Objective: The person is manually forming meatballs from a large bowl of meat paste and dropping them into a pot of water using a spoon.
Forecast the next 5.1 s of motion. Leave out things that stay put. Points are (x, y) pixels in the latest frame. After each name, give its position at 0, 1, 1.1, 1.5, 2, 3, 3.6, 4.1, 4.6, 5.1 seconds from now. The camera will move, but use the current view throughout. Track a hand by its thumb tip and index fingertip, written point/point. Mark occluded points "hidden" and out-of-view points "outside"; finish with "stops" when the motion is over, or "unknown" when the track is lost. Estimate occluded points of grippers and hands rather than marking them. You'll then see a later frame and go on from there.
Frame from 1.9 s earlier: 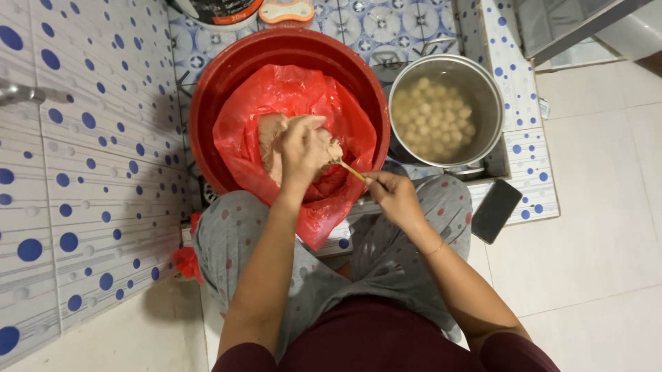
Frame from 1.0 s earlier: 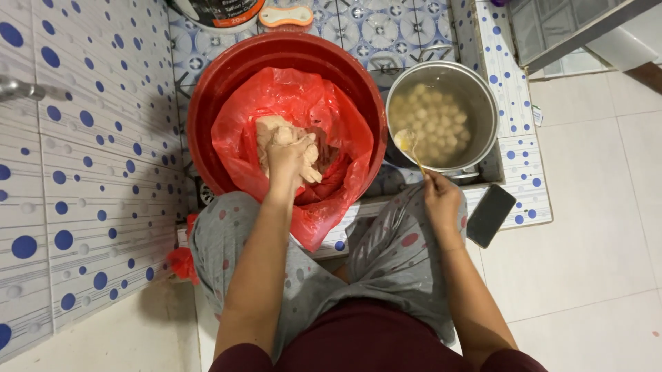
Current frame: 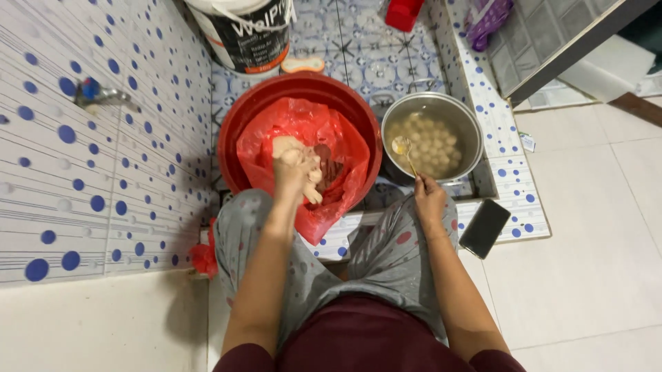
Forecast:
gold metal spoon: (408, 157) (406, 153) (406, 155) (406, 154) (405, 154) (405, 153) (385, 148) (341, 146) (333, 152) (349, 172)
handful of meat paste: (304, 169) (325, 165) (324, 163) (324, 165) (321, 163) (319, 165) (323, 170) (325, 172) stops
pale meatball: hidden hidden hidden hidden hidden hidden (317, 154) (322, 157) (320, 158) (335, 161)
left hand: (315, 160)/(303, 148) (344, 158)/(331, 164) (331, 150)/(330, 154) (339, 159)/(334, 150) (332, 152)/(326, 155) (329, 152)/(330, 158) (342, 158)/(326, 162) (345, 163)/(331, 156) (345, 162)/(336, 163) (331, 170)/(332, 168)
right hand: (418, 177)/(416, 172) (418, 174)/(416, 169) (418, 174)/(416, 169) (419, 174)/(417, 169) (418, 174)/(415, 169) (418, 174)/(416, 169) (404, 171)/(401, 165) (365, 168)/(358, 160) (357, 177)/(349, 167) (372, 182)/(366, 183)

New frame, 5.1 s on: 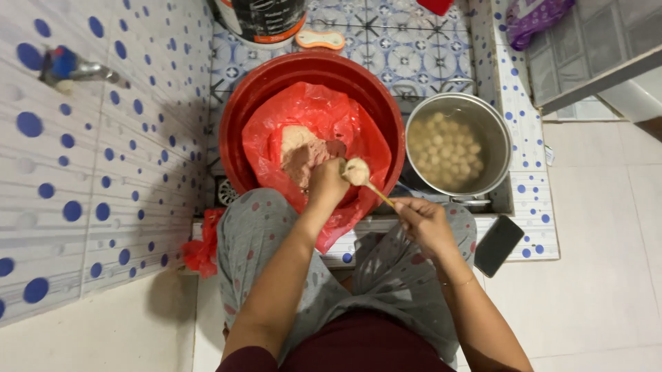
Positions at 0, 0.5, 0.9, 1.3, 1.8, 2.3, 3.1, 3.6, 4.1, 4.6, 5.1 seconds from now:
gold metal spoon: (370, 186) (441, 152) (448, 143) (373, 211) (383, 202) (378, 201) (395, 180) stops
handful of meat paste: (335, 179) (336, 176) (337, 179) (349, 188) (358, 179) (324, 164) (327, 165) (316, 168) (325, 170) (333, 184) (335, 181)
pale meatball: (356, 172) (433, 146) hidden hidden hidden hidden hidden hidden hidden hidden hidden
left hand: (345, 175)/(346, 172) (349, 175)/(344, 175) (350, 171)/(341, 176) (367, 170)/(349, 168) (389, 188)/(379, 177) (319, 145)/(315, 153) (325, 146)/(324, 149) (332, 165)/(323, 156) (320, 149)/(328, 169) (345, 176)/(340, 177) (349, 170)/(348, 167)
right hand: (396, 203)/(389, 201) (453, 165)/(451, 161) (454, 165)/(453, 160) (392, 222)/(385, 221) (397, 212)/(389, 212) (403, 219)/(397, 214) (409, 203)/(405, 195) stops

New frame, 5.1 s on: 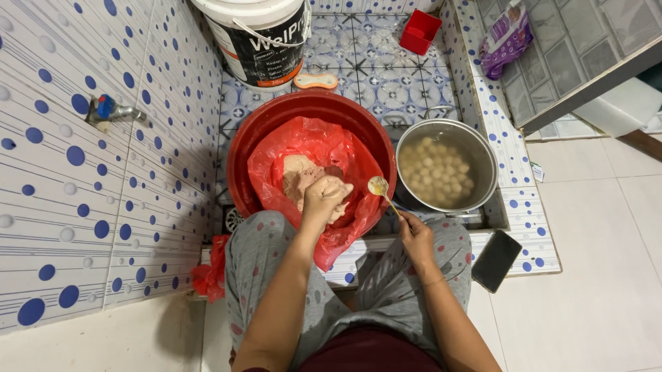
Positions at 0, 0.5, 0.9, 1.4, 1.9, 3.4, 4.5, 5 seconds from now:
gold metal spoon: (387, 196) (386, 197) (386, 197) (390, 195) (367, 188) (433, 175) (366, 226) (363, 225)
handful of meat paste: (332, 197) (331, 200) (332, 198) (332, 199) (332, 200) (331, 200) (343, 197) (322, 189)
pale meatball: (330, 187) (326, 185) (330, 186) (328, 185) (330, 187) (424, 168) hidden hidden
left hand: (344, 187)/(343, 185) (347, 185)/(336, 193) (351, 187)/(344, 180) (349, 181)/(337, 193) (352, 188)/(342, 182) (341, 196)/(340, 198) (360, 201)/(368, 194) (328, 188)/(325, 181)
right hand: (402, 217)/(398, 210) (401, 218)/(397, 211) (401, 218)/(397, 211) (406, 217)/(401, 212) (387, 214)/(380, 205) (443, 186)/(442, 183) (384, 233)/(377, 235) (388, 236)/(382, 234)

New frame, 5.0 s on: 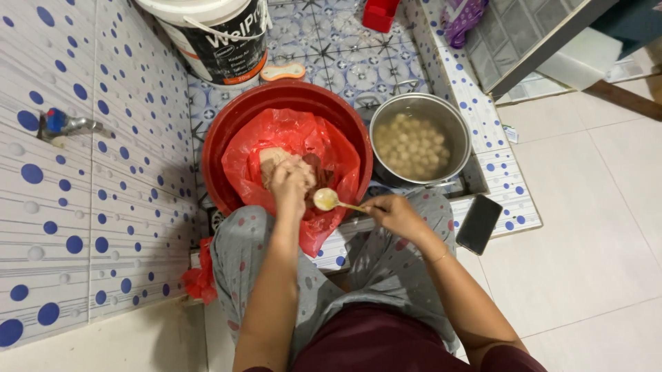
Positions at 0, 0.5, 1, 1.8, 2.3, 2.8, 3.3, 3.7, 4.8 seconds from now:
gold metal spoon: (340, 204) (383, 160) (387, 157) (385, 158) (384, 158) (385, 157) (385, 158) (385, 158) (347, 162)
handful of meat paste: (296, 174) (292, 172) (313, 183) (318, 184) stops
left hand: (302, 173)/(297, 165) (312, 161)/(299, 172) (327, 172)/(324, 170) (326, 170)/(325, 172) (330, 178)/(323, 182) (335, 175)/(329, 168) (339, 177)/(325, 177) (334, 175)/(326, 171) (340, 180)/(330, 172)
right hand: (366, 210)/(360, 210) (400, 176)/(395, 171) (400, 175)/(397, 171) (399, 175)/(397, 171) (399, 175)/(395, 171) (399, 175)/(397, 171) (399, 176)/(396, 171) (398, 175)/(396, 171) (372, 188)/(366, 180)

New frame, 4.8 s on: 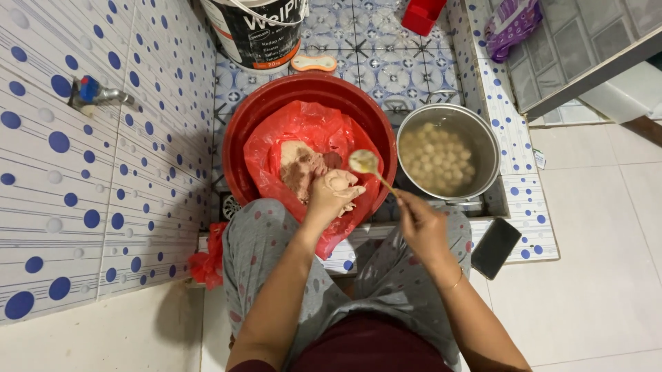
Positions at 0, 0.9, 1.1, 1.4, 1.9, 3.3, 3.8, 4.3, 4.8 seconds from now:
gold metal spoon: (375, 174) (363, 197) (392, 184) (436, 160) (433, 153) (349, 209) (339, 211) (348, 201) (395, 174)
handful of meat paste: (340, 190) (330, 194) (333, 188) (335, 189) (334, 188) (325, 186) (321, 179) (331, 185) (316, 180)
pale meatball: (339, 182) (348, 187) (378, 168) (428, 155) hidden hidden hidden hidden hidden
left hand: (363, 189)/(354, 179) (342, 191)/(343, 189) (342, 188)/(342, 187) (346, 189)/(344, 189) (349, 184)/(341, 189) (323, 160)/(329, 174) (290, 163)/(315, 169) (319, 164)/(330, 178) (318, 161)/(320, 170)
right hand: (397, 204)/(393, 195) (388, 213)/(382, 210) (416, 201)/(411, 208) (449, 172)/(446, 170) (445, 172)/(442, 171) (365, 235)/(356, 224) (373, 240)/(364, 231) (376, 225)/(366, 212) (416, 201)/(411, 194)

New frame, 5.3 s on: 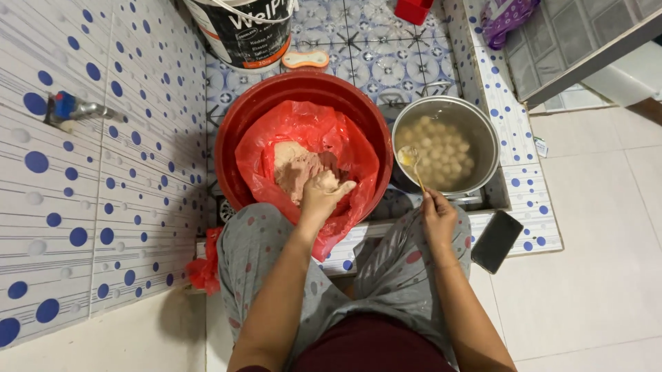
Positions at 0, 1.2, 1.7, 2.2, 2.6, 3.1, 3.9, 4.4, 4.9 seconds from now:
gold metal spoon: (416, 168) (410, 170) (410, 170) (411, 169) (410, 169) (410, 169) (373, 175) (356, 183) (352, 194)
handful of meat paste: (326, 185) (335, 189) (338, 192) (335, 188) (337, 190) (335, 188) (330, 186) (338, 189) (333, 194)
left hand: (351, 182)/(331, 186) (345, 178)/(346, 187) (359, 195)/(352, 190) (336, 173)/(344, 194) (359, 194)/(352, 191) (343, 186)/(344, 185) (339, 175)/(339, 186) (361, 190)/(355, 189) (353, 192)/(347, 186)
right hand: (428, 194)/(424, 188) (423, 194)/(419, 187) (422, 194)/(419, 187) (422, 193)/(419, 187) (423, 194)/(419, 187) (423, 194)/(421, 187) (398, 205)/(391, 194) (387, 215)/(377, 205) (372, 215)/(362, 205)

